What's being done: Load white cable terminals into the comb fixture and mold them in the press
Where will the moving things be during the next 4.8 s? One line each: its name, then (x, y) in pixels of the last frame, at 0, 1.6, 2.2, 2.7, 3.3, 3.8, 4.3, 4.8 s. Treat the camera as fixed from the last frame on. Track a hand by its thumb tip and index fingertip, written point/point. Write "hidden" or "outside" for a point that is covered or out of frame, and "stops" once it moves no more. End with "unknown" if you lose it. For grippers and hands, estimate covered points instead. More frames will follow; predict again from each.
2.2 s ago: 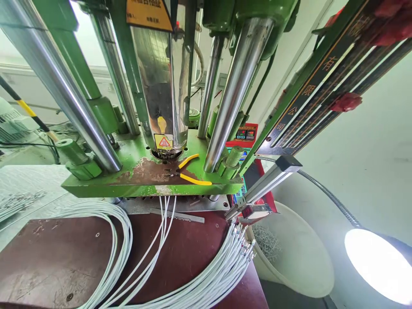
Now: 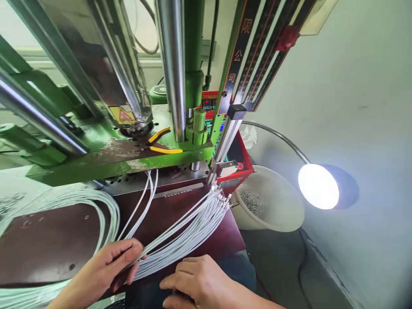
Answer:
metal comb fixture bar: (180, 191) (180, 191) (180, 191) (174, 194) (195, 211) (190, 212) (196, 212) (196, 211)
bunch of four white cables: (147, 251) (204, 237) (204, 273) (184, 255) (195, 259) (199, 262) (192, 266) (196, 268)
left hand: (147, 251)/(135, 273) (216, 258)/(217, 277) (213, 254)/(219, 278) (191, 237)/(195, 235) (209, 238)/(203, 261) (217, 238)/(209, 265) (207, 242)/(203, 254) (206, 242)/(206, 247)
right hand: outside/(160, 292) (199, 234)/(184, 233) (186, 255)/(174, 244) (173, 200)/(176, 195) (201, 219)/(192, 209) (200, 223)/(191, 211) (206, 223)/(195, 211) (206, 222)/(194, 210)

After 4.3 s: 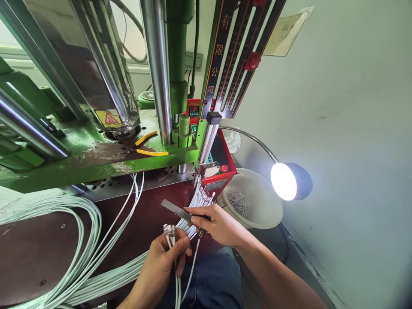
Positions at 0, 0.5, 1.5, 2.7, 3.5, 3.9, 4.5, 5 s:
left hand: (192, 237)/(188, 250) (191, 238)/(191, 243) (189, 231)/(185, 242) (182, 234)/(185, 246) (176, 229)/(179, 228) (164, 221)/(167, 218) (163, 228)/(166, 231) (176, 222)/(176, 241)
right hand: (191, 221)/(182, 211) (191, 219)/(180, 210) (189, 221)/(178, 210) (189, 225)/(178, 215) (195, 215)/(184, 207) (197, 214)/(187, 207) (192, 218)/(181, 211) (190, 219)/(177, 212)

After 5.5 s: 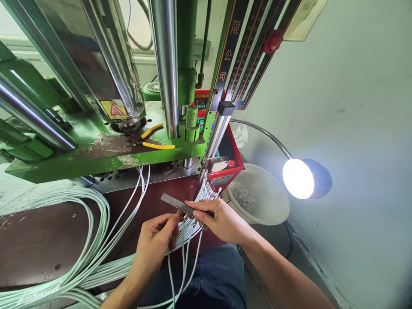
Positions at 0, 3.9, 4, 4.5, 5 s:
metal comb fixture bar: (183, 208) (160, 191) stops
bunch of four white cables: (184, 255) (172, 215) stops
bunch of four white cables: (135, 199) hidden (181, 257) (191, 239) (195, 228)
right hand: (194, 215)/(183, 205) (166, 186)/(171, 181) (166, 185)/(172, 179) (172, 183)/(176, 178) (172, 182)/(176, 177)

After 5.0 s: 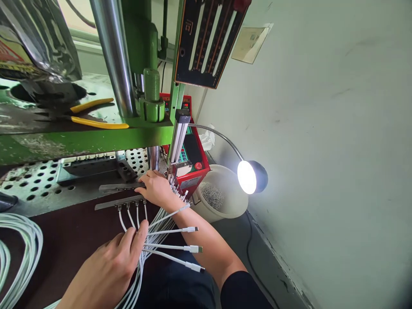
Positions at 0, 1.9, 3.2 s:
metal comb fixture bar: (120, 203) (124, 203) (124, 181)
bunch of four white cables: (135, 224) (138, 244) (123, 243)
bunch of four white cables: (153, 240) outside outside
left hand: (116, 253)/(147, 228) (103, 276)/outside (128, 275)/(133, 281)
right hand: (135, 191)/(140, 185) (132, 205)/(129, 204) (134, 183)/(130, 180)

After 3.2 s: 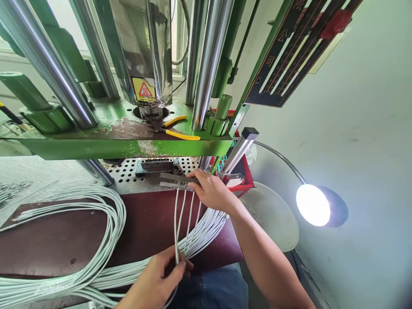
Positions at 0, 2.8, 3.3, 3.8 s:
bunch of four white cables: (183, 232) (155, 195) stops
left hand: (187, 261)/(189, 269) (148, 171)/(153, 173) (148, 173)/(154, 172) (149, 170)/(153, 172)

